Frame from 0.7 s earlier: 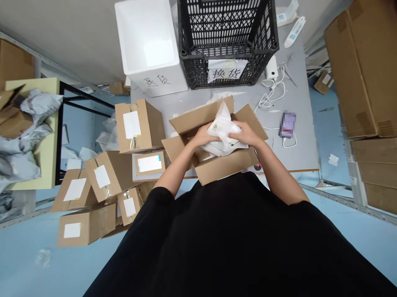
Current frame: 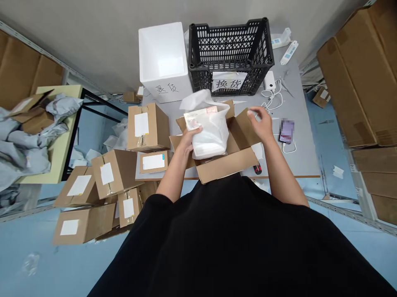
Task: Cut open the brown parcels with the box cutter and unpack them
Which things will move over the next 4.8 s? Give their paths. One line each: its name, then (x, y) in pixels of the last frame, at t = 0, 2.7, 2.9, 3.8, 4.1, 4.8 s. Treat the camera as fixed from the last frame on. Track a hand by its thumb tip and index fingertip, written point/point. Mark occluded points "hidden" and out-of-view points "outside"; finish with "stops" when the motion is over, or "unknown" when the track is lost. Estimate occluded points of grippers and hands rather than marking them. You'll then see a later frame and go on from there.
white foam wrapping sheet: (207, 124) (202, 139) (204, 138) (199, 141) (200, 144) (203, 141)
flat tan product box with colorful logo: (207, 128) (210, 151) (212, 150) (221, 148) stops
left hand: (203, 129)/(201, 124) (211, 144)/(212, 145) (204, 141)/(212, 144) (194, 155)/(196, 157) (193, 156)/(196, 159) (204, 155)/(203, 146)
right hand: (245, 114)/(248, 112) (206, 169)/(214, 152) (204, 166)/(216, 149) (228, 153)/(229, 150) (231, 155)/(232, 154) (227, 155)/(231, 150)

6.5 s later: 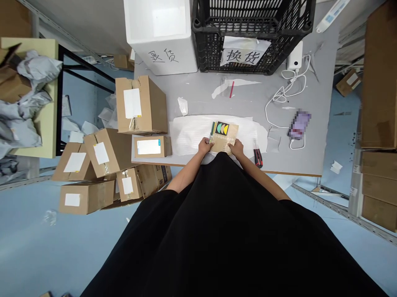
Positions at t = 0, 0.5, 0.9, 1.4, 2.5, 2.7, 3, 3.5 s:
flat tan product box with colorful logo: (223, 137) (219, 137) (220, 134) (219, 134) (221, 137) (222, 131) (216, 133) (222, 136)
left hand: (213, 144)/(210, 142) (212, 141)/(209, 142) (216, 141)/(211, 140) (215, 140)/(210, 137) (216, 143)/(213, 141) (220, 143)/(217, 138) (227, 146)/(226, 140) (211, 145)/(209, 145)
right hand: (229, 144)/(231, 141) (226, 143)/(226, 141) (222, 139)/(225, 136) (224, 133)/(226, 132) (224, 139)/(229, 135) (215, 134)/(221, 133) (222, 131)/(225, 134) (227, 137)/(229, 137)

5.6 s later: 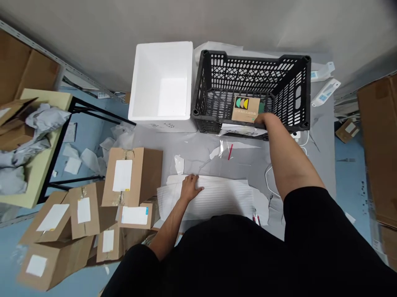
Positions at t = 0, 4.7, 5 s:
small brown parcel with white and blue label: (136, 215) (167, 219) (196, 221)
left hand: (202, 188)/(199, 178) (147, 219)/(155, 210) (177, 220)/(183, 211)

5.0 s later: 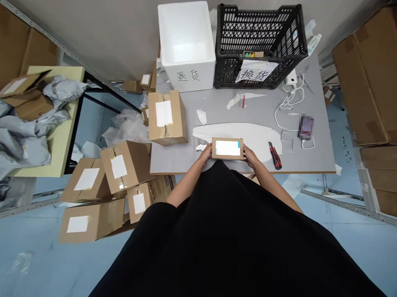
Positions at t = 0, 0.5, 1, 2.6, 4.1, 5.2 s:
small brown parcel with white and blue label: (228, 148) (250, 146) (248, 147) (248, 145) (251, 138) (247, 138)
left hand: (213, 147)/(215, 143) (238, 144)/(238, 143) (236, 141)/(235, 149) (236, 139)/(236, 145) (238, 140)/(235, 134) (241, 139)/(235, 140)
right hand: (241, 146)/(237, 143) (266, 143)/(259, 139) unknown

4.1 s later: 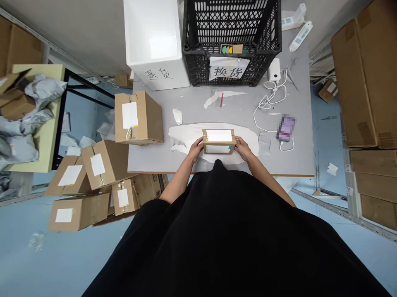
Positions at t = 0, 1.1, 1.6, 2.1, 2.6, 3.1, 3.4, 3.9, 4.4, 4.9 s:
red and black box cutter: (247, 154) (247, 154) (247, 154) (247, 154) (247, 154) (247, 154) (246, 152) (249, 150) (226, 146) (218, 146)
left hand: (205, 143)/(205, 137) (204, 144)/(201, 143) (209, 148)/(206, 144) (205, 146)/(208, 149) (206, 144)/(201, 144) (213, 152)/(205, 147) (215, 152)/(207, 145) stops
right hand: (234, 143)/(232, 137) (228, 147)/(228, 149) (225, 145)/(222, 145) (221, 145)/(226, 140) (231, 147)/(230, 145) (233, 146)/(229, 145) (248, 153)/(251, 149) (252, 152)/(253, 150) (233, 151)/(224, 142) (223, 148)/(213, 145)

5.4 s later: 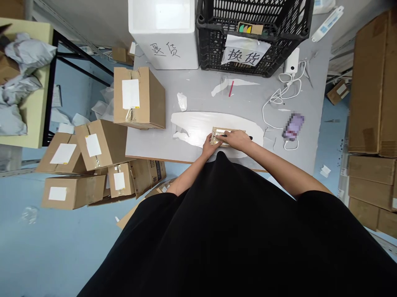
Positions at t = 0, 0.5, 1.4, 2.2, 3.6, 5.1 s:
red and black box cutter: (233, 136) (237, 136) (244, 140) (239, 138) (264, 142) (275, 154)
left hand: (222, 143)/(213, 134) (223, 147)/(214, 126) (222, 147)/(216, 126) (222, 147)/(215, 126) (222, 147)/(216, 125) (232, 149)/(230, 130)
right hand: (226, 141)/(217, 137) (227, 141)/(216, 138) (234, 141)/(224, 137) (228, 141)/(218, 138) (261, 146)/(246, 139) (250, 147)/(248, 137)

